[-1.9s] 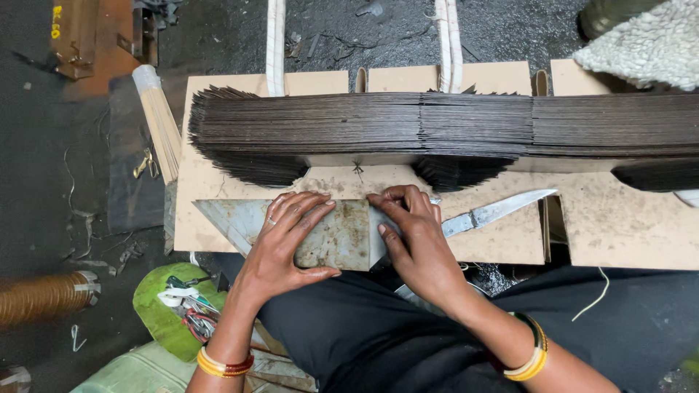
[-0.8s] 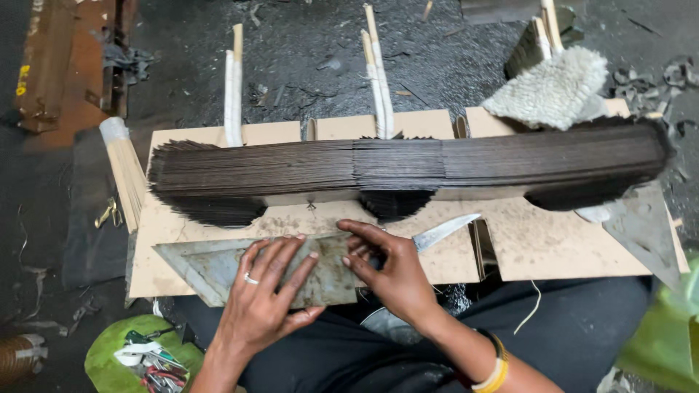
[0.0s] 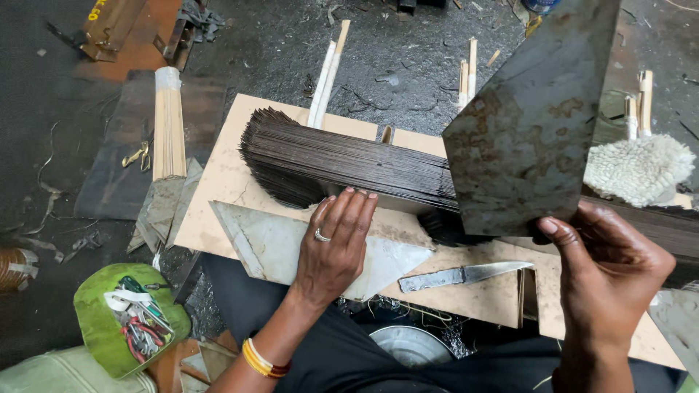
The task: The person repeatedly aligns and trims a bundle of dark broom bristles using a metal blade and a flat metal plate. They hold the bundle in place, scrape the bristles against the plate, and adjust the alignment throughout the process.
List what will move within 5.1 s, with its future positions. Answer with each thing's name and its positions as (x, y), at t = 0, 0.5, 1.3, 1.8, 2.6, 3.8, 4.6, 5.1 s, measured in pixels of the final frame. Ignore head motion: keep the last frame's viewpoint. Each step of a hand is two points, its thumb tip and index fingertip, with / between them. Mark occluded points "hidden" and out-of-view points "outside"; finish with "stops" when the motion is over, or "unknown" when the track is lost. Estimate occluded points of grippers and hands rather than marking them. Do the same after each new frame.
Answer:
steel knife with taped handle: (464, 275) (464, 275) (464, 275) (464, 275) (464, 275) (479, 275) (521, 267) (521, 267)
thin trapezoid metal plate: (524, 126) (470, 114) (379, 189) (358, 189) (359, 187) (373, 191) stops
thin trapezoid metal plate: (295, 249) (295, 249) (295, 249) (295, 249) (295, 249) (295, 249) (357, 250) (371, 249)
left hand: (359, 226)/(372, 194) (359, 219)/(372, 193) (355, 221)/(367, 203) (294, 165)/(294, 152) (295, 170)/(302, 161) (342, 295)/(355, 223) (344, 299)/(359, 223) (338, 292)/(347, 218)
right hand: (554, 224)/(568, 210) (513, 198)/(523, 182) (444, 199)/(430, 177) (436, 204)/(411, 177) (424, 211)/(415, 187) (450, 288)/(434, 263) (430, 264)/(417, 241) (451, 274)/(447, 253)

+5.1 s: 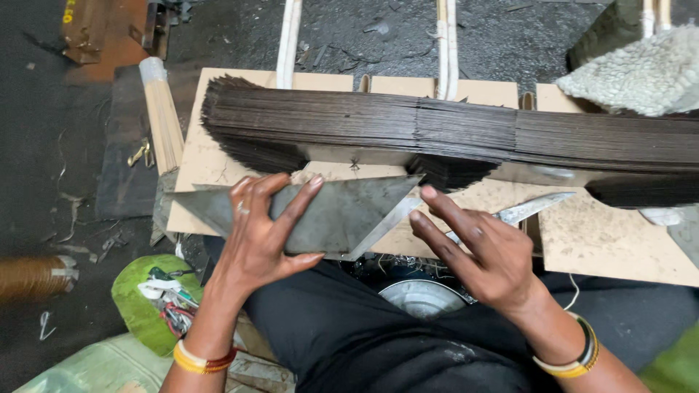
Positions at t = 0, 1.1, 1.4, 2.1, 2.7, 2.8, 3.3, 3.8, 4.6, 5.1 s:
steel knife with taped handle: (518, 213) (586, 138) (560, 145) (588, 186) (584, 212) (598, 209) outside outside outside outside
thin trapezoid metal plate: (311, 213) (267, 224) (246, 224) (573, 84) outside outside (643, 176) (643, 173) (655, 169) (663, 170)
left hand: (321, 262)/(313, 185) (219, 247)/(216, 226) (217, 246)/(209, 234) (424, 148)/(429, 115) (607, 161)/(650, 136) (600, 165)/(645, 139) (598, 162)/(635, 152) (601, 163)/(635, 150) (610, 155)/(629, 150) (625, 162)/(633, 158)
right hand: (427, 230)/(416, 207) (582, 155)/(614, 113) (545, 167)/(540, 121) (565, 187)/(583, 178) (558, 207)/(564, 196) (557, 204)/(571, 195) outside outside outside outside

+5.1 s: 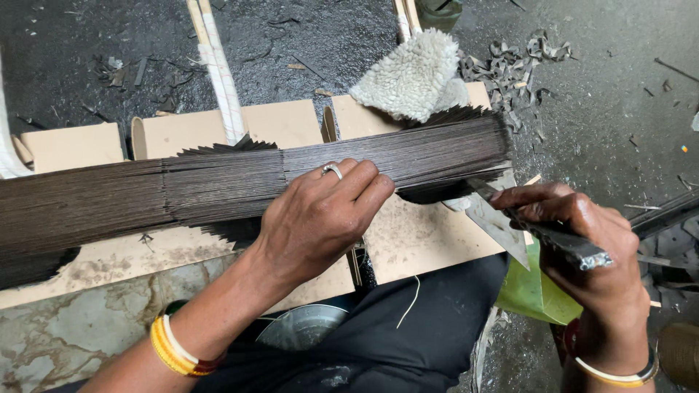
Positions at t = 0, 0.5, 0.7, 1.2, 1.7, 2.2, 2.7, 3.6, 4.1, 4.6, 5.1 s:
steel knife with taped handle: (541, 226) (527, 228) (528, 232) (526, 234) (524, 216) hidden hidden hidden hidden hidden hidden
thin trapezoid metal plate: (410, 188) (412, 186) (414, 185) (424, 188) (413, 191) (388, 199) (384, 192) (413, 194) (408, 187) stops
left hand: (368, 196)/(371, 192) (384, 192)/(387, 189) (389, 195)/(391, 189) (402, 202)/(411, 186) (406, 198)/(405, 190) (400, 202)/(400, 199) (402, 205)/(400, 198) (398, 209)/(392, 205) (398, 200)/(392, 203) (397, 205)/(392, 206) (394, 204)/(388, 207)
right hand: (521, 227)/(535, 216) (520, 204)/(524, 207) (515, 212)/(526, 215) (517, 211)/(526, 218) (525, 198)/(526, 202) (510, 172)/(513, 150) (486, 246)/(483, 215) (450, 175)/(452, 184) (460, 172)/(459, 179) (453, 179)/(452, 182) (447, 180)/(449, 184)

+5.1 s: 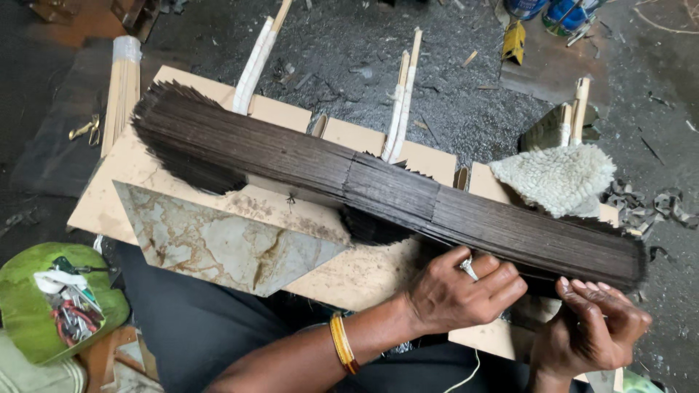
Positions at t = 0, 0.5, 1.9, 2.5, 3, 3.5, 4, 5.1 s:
thin trapezoid metal plate: (524, 273) (514, 264) (458, 256) stops
thin trapezoid metal plate: (224, 240) (224, 240) (224, 240) (228, 247) (223, 248) (226, 251) (229, 251) (222, 308)
left hand: (513, 281)/(505, 280) (495, 285)/(505, 270) (266, 299)/(276, 219) (222, 298)/(241, 222) (218, 296)/(238, 221) (220, 298)/(242, 227) (222, 298)/(239, 223) (210, 375)/(231, 269)
right hand: (559, 286)/(562, 290) (557, 278)/(555, 284) (494, 294)/(499, 275) (284, 291)/(288, 272) (285, 289)/(284, 272) (262, 302)/(274, 258) (269, 296)/(272, 255) (288, 307)/(306, 243)

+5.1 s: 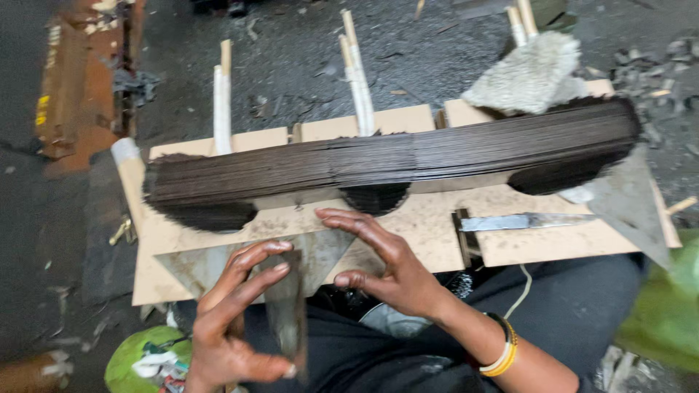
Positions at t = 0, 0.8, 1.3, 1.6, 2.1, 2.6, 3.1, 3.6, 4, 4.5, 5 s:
thin trapezoid metal plate: (286, 306) (618, 147) (598, 142) (567, 149) (529, 159) (527, 167) (516, 172) (505, 176) (498, 178) (472, 178) (472, 178)
thin trapezoid metal plate: (224, 267) (224, 267) (224, 267) (224, 267) (224, 267) (224, 267) (224, 267) (224, 267) (224, 267) (224, 267) (260, 266)
left hand: (296, 351)/(275, 263) (453, 216)/(461, 179) (448, 220)/(446, 185) (385, 206)/(374, 175) (440, 173)/(450, 148) (441, 179)/(447, 165) (445, 188)/(444, 177) (445, 185)/(444, 185) (447, 186)/(443, 187) (373, 261)/(362, 208) (296, 306)/(286, 231)
right hand: (339, 283)/(329, 223) (685, 133)/(682, 113) (642, 131)/(613, 114) (618, 141)/(580, 119) (550, 158)/(522, 141) (551, 164)/(538, 153) (546, 180)/(529, 160) (529, 176)/(524, 167) (526, 174)/(528, 174) (528, 209)/(513, 198) (368, 242)/(340, 225)

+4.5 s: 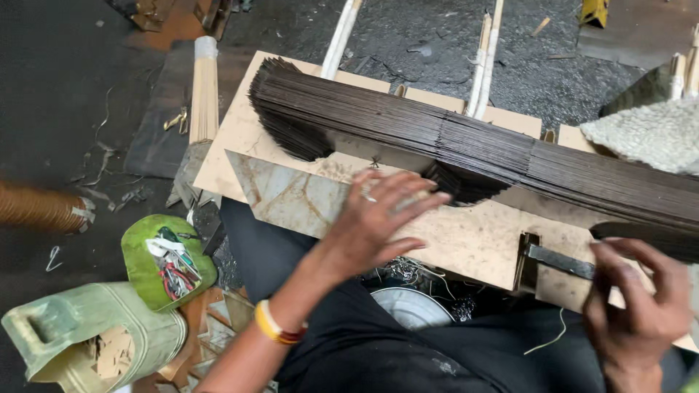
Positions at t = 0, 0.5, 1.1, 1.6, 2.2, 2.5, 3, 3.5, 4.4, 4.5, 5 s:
steel knife with taped handle: (577, 266) (577, 266) (577, 266) (577, 266) (554, 278) (629, 233) (577, 209) (531, 240) (428, 251) (427, 235) (424, 232)
thin trapezoid metal plate: (300, 196) (328, 211) (323, 210) (313, 207) (284, 197) (300, 182) (292, 174) (352, 148) (402, 145) (406, 144) (395, 153)
left hand: (427, 248)/(450, 194) (331, 256)/(352, 185) (333, 256)/(351, 185) (335, 240)/(340, 181) (301, 201)/(333, 183) (296, 176)/(310, 156) (298, 170)/(308, 141) (370, 147)/(400, 121) (409, 143)/(445, 125) (415, 136)/(444, 108) (373, 127)/(355, 101)
right hand: (603, 267)/(595, 250) (425, 229)/(406, 202) (418, 223)/(402, 193) (517, 241)/(533, 222) (572, 312)/(557, 268) (621, 240)/(651, 223) (575, 217)/(596, 203) (537, 248)/(543, 243) (442, 259)/(424, 225) (433, 243)/(414, 212) (435, 158)/(433, 134)

